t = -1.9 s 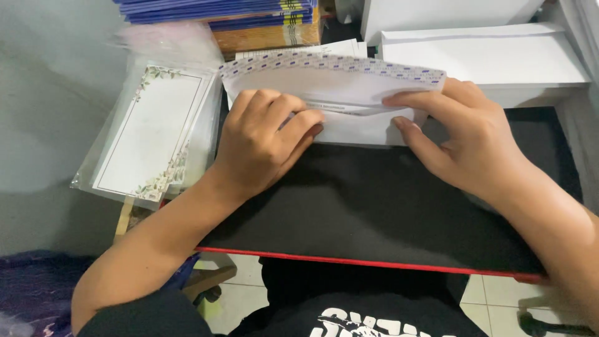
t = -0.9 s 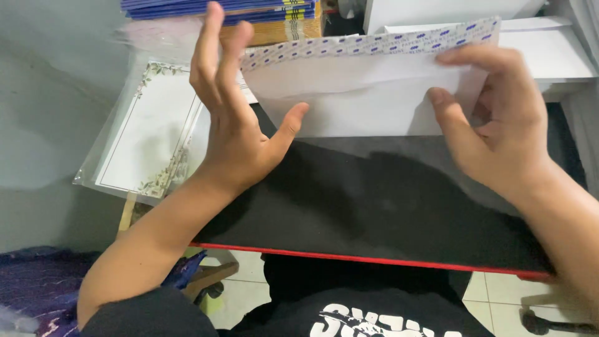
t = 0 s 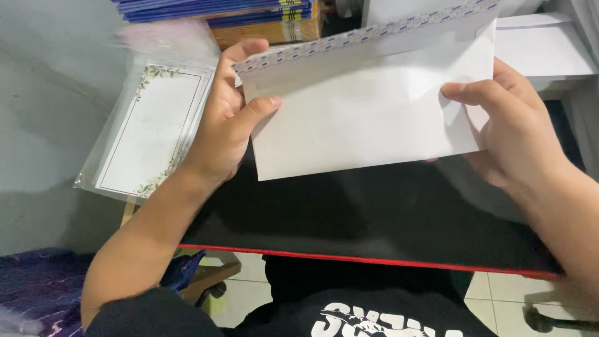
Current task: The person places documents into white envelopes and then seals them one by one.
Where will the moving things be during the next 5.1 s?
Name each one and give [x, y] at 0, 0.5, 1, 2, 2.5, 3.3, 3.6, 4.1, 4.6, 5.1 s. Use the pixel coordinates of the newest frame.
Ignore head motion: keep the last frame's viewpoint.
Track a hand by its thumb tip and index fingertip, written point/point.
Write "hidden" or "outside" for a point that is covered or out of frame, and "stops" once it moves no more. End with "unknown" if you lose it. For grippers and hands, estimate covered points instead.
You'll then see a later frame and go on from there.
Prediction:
white envelope: [370, 101] [354, 109] [344, 164] [506, 39] [501, 42] [495, 46] stops
floral cards in plastic sleeves: [150, 126] [150, 126] [150, 126] [150, 126] [150, 126] [150, 126] [159, 122] [158, 118] stops
left hand: [277, 100]/[261, 48] [267, 81]/[246, 28] [325, 214]/[317, 93] [436, 89]/[447, 14] unknown
right hand: [453, 89]/[440, 64] [465, 100]/[468, 34] [399, 112]/[373, 119] [357, 220]/[347, 208] [359, 218]/[350, 206] [353, 207]/[342, 198] [349, 207]/[337, 200] stops

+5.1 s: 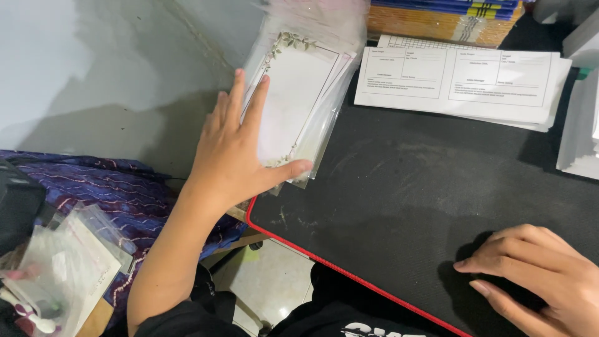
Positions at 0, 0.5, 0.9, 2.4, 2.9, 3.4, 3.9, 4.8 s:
white envelope: hidden hidden hidden hidden hidden hidden [461, 251] [450, 235]
floral cards in plastic sleeves: [290, 101] [293, 104] [294, 101] [305, 135] stops
left hand: [302, 167]/[264, 80] [314, 169]/[273, 73] [315, 162]/[282, 64] unknown
right hand: [473, 282]/[457, 266] [474, 283]/[456, 267] [475, 283]/[458, 267] [479, 294]/[471, 283] [504, 311]/[492, 299] outside [485, 306]/[473, 239] [460, 299]/[476, 218]

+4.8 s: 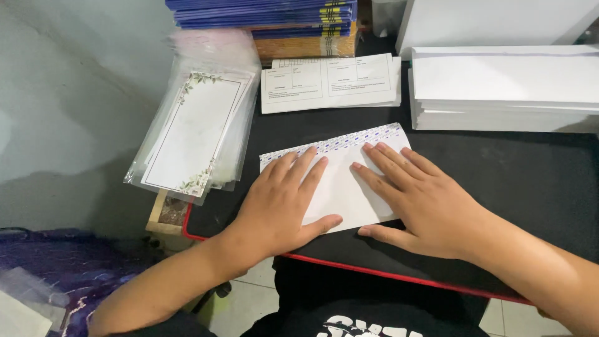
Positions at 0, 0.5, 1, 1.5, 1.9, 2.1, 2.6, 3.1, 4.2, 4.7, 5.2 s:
white envelope: [339, 183] [342, 183] [343, 184] [364, 202] [383, 202] stops
folded form with signature boxes: [328, 82] [328, 82] [328, 82] [328, 82] [328, 82] [332, 81] [341, 84] [359, 138] [401, 98] [452, 89] [454, 91]
left hand: [340, 219]/[323, 159] [352, 205]/[320, 178] [355, 200]/[325, 173] [354, 193]/[346, 180] [322, 130]/[326, 87] [328, 124]/[325, 55] [322, 116]/[329, 55] [334, 166]/[352, 110] [375, 114]/[370, 104] [386, 242]/[375, 157] [383, 247]/[376, 168]
right hand: [363, 233]/[353, 165] [366, 206]/[366, 160] [364, 189]/[376, 158] [374, 190]/[391, 184] [396, 206]/[401, 183] [395, 198]/[401, 176] [393, 199]/[394, 171] [416, 154]/[410, 126] [425, 135]/[416, 127] [473, 101]/[459, 86] [476, 101]/[461, 84]

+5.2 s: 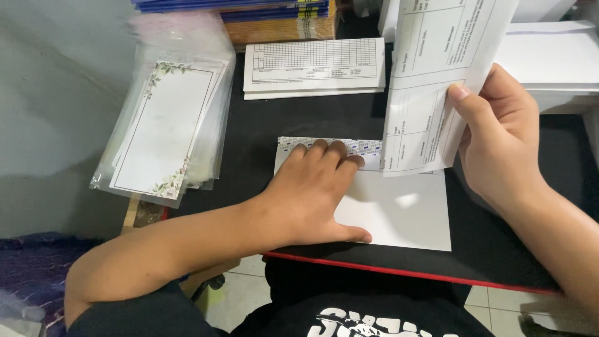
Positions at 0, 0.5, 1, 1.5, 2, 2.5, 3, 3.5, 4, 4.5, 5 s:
white envelope: [361, 195] [353, 194] [338, 205] [338, 210] [341, 202] [344, 196] [341, 180] [333, 168] [335, 169] [337, 171] [354, 155]
folded form with signature boxes: [436, 75] [436, 75] [383, 144] [377, 162] [375, 142] [374, 137] [360, 141] [365, 167] [371, 178] hidden hidden
left hand: [367, 242]/[358, 160] [356, 203]/[356, 169] [345, 190]/[337, 181] [339, 190]/[338, 182] [337, 174]/[335, 168] [337, 175]/[334, 169] [332, 167]/[336, 162] [332, 167]/[338, 161] [333, 168]/[338, 164] [336, 174]/[337, 170] [332, 150]/[329, 144]
right hand: [458, 87]/[443, 69] [461, 88]/[445, 70] [412, 145]/[395, 92] [402, 158]/[379, 106] [390, 162]/[383, 109] [391, 152]/[391, 95] [388, 151]/[382, 113] [382, 166]/[361, 142] [378, 178]/[349, 158] [376, 191]/[345, 175] [447, 143]/[413, 83]

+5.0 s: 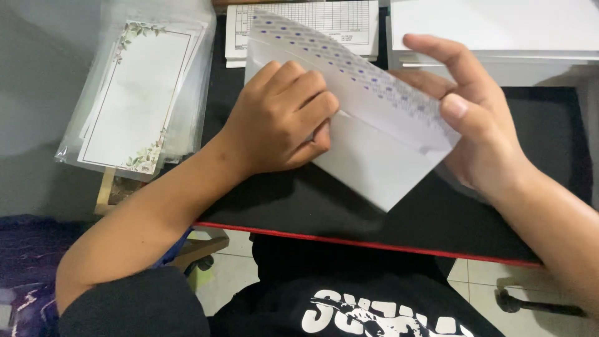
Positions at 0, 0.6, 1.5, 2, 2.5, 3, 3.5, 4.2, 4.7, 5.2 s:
white envelope: [344, 117] [353, 83] [340, 76] [349, 74] [413, 25] [392, 44] [378, 72] [374, 154] [378, 150] [377, 157]
folded form with grid table: [314, 21] [314, 21] [314, 21] [314, 21] [314, 21] [314, 21] [314, 21] [314, 21] [316, 20] [345, 30]
left hand: [321, 118]/[318, 111] [331, 99]/[331, 94] [328, 103]/[310, 93] [290, 81]/[266, 58] [284, 42]/[277, 25] [270, 30]/[269, 22] [260, 26]/[281, 20] [276, 106]/[285, 65] [283, 61]/[285, 41] [270, 28]/[276, 41]
right hand: [447, 104]/[410, 42] [422, 101]/[476, 23] [392, 110]/[402, 73] [407, 104]/[404, 91] [503, 23]/outside [511, 22]/outside [527, 49]/[500, 33] [361, 209]/[341, 122] [360, 206]/[348, 133] [363, 196]/[361, 130]

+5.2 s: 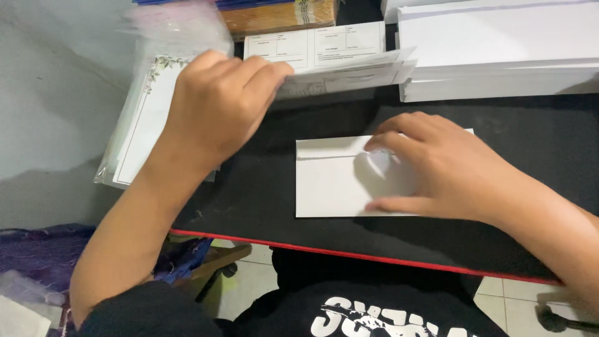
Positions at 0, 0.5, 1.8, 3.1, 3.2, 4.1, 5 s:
white envelope: [384, 175] [404, 193] [391, 176] [390, 202] [389, 200] [396, 196] [376, 180]
folded form with grid table: [332, 77] [338, 171] [319, 114] [313, 105] [314, 108] [303, 108] [303, 108]
left hand: [275, 64]/[281, 74] [308, 149]/[297, 145] [302, 144]/[308, 99] [299, 113]/[320, 96] [304, 132]/[317, 105] [334, 158]/[331, 144] [319, 138]/[330, 112]
right hand: [371, 215]/[368, 149] [404, 134]/[397, 123] [380, 180]/[401, 137] [381, 182]/[388, 149] [385, 177]/[389, 151] [390, 170]/[392, 153] [404, 132]/[401, 117]

